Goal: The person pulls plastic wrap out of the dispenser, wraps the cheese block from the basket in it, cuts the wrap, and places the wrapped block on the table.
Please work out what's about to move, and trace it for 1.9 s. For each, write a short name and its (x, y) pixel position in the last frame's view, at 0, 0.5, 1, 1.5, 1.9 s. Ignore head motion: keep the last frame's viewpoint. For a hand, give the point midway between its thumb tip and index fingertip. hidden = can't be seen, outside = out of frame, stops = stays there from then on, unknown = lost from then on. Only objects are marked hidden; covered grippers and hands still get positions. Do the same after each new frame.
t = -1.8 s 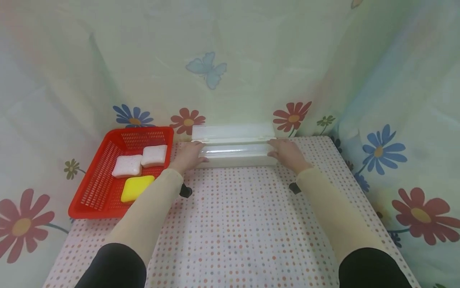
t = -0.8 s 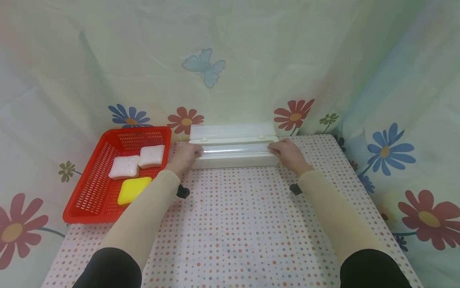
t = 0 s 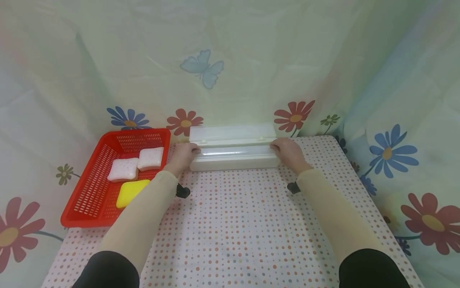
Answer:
clear plastic wrap sheet: (235, 152) (235, 150) (235, 147) (235, 144) (235, 141)
left hand: (210, 153) (209, 147) (207, 140) (206, 134) (205, 129)
right hand: (282, 146) (283, 142) (284, 137) (287, 131) (288, 125)

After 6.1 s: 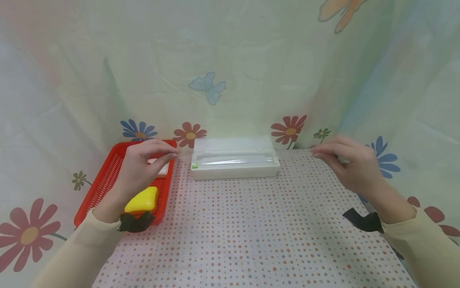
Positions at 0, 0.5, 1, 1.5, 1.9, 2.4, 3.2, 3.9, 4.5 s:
clear plastic wrap sheet: hidden (243, 179) (241, 204) (241, 214) (241, 218) stops

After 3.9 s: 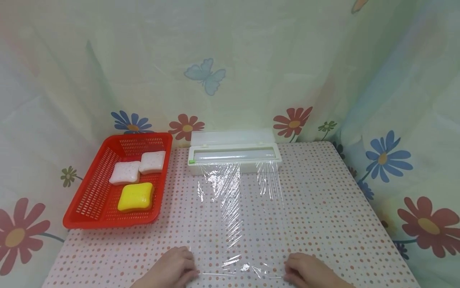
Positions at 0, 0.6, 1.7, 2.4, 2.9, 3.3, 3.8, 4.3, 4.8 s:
yellow cheese block: (135, 197) (135, 197) (135, 197) (135, 197) (135, 197) (138, 197) (139, 197) (137, 194) (130, 167)
left hand: (208, 277) (205, 279) (161, 191) (154, 183) (158, 189) (156, 192) (154, 196) (152, 194) (142, 167)
right hand: (295, 279) (291, 278) outside stops

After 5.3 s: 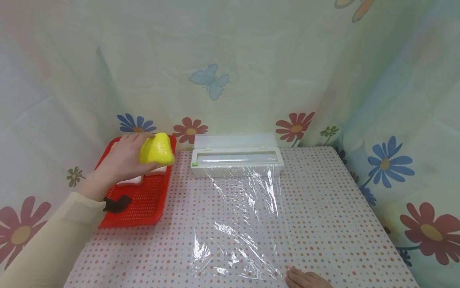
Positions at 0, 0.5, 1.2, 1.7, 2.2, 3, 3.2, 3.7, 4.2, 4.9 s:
yellow cheese block: (155, 151) (197, 164) (233, 197) (242, 212) (242, 214) (240, 213) stops
clear plastic wrap sheet: (239, 221) (239, 221) (239, 221) (239, 221) (239, 221) (239, 221) (239, 221) (239, 221) (239, 218) (240, 211)
left hand: (165, 153) (208, 165) (245, 198) (253, 211) (253, 215) (246, 216) (231, 233) (209, 271) (207, 260) (207, 247)
right hand: outside outside outside outside outside outside outside outside (292, 286) (296, 259)

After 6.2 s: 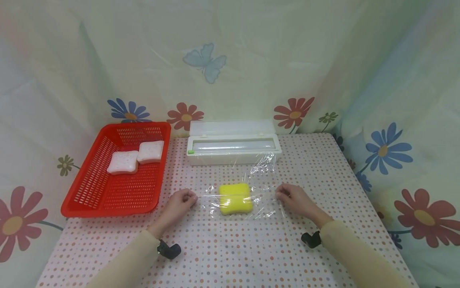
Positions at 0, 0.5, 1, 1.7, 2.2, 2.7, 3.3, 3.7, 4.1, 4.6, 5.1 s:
yellow cheese block: (235, 198) (235, 198) (235, 198) (235, 198) (235, 198) (235, 198) (235, 198) (235, 191) (234, 180) (233, 171) (233, 168)
clear plastic wrap sheet: (236, 190) (236, 190) (236, 190) (236, 190) (236, 190) (236, 189) (235, 189) (235, 183) (235, 175) (233, 169) (233, 167)
left hand: (207, 200) (210, 202) (211, 201) (213, 202) (235, 207) (235, 207) (236, 205) (235, 192) (233, 177) (229, 164) (229, 161)
right hand: (286, 195) (283, 197) (281, 198) (281, 197) (267, 195) (256, 206) (255, 203) (255, 191) (255, 176) (255, 161) (254, 159)

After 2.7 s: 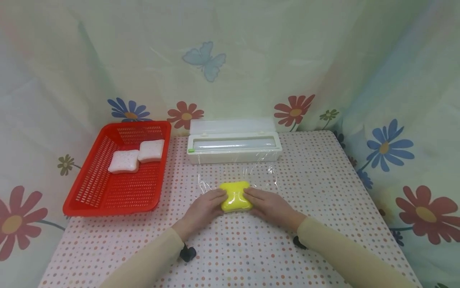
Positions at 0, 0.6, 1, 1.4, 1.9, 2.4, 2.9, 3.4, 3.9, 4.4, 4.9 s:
yellow cheese block: (236, 196) (235, 196) (235, 190) (234, 178) (233, 170) (233, 167) stops
clear plastic wrap sheet: (236, 187) (236, 187) (235, 182) (235, 174) (234, 167) stops
left hand: (236, 206) (237, 203) (235, 191) (234, 175) (229, 162) (229, 160) (229, 164) (229, 165) (232, 167) (231, 167) (226, 165)
right hand: (257, 204) (256, 201) (256, 189) (256, 174) (256, 160) (255, 158) (255, 158) (257, 160) (260, 166) stops

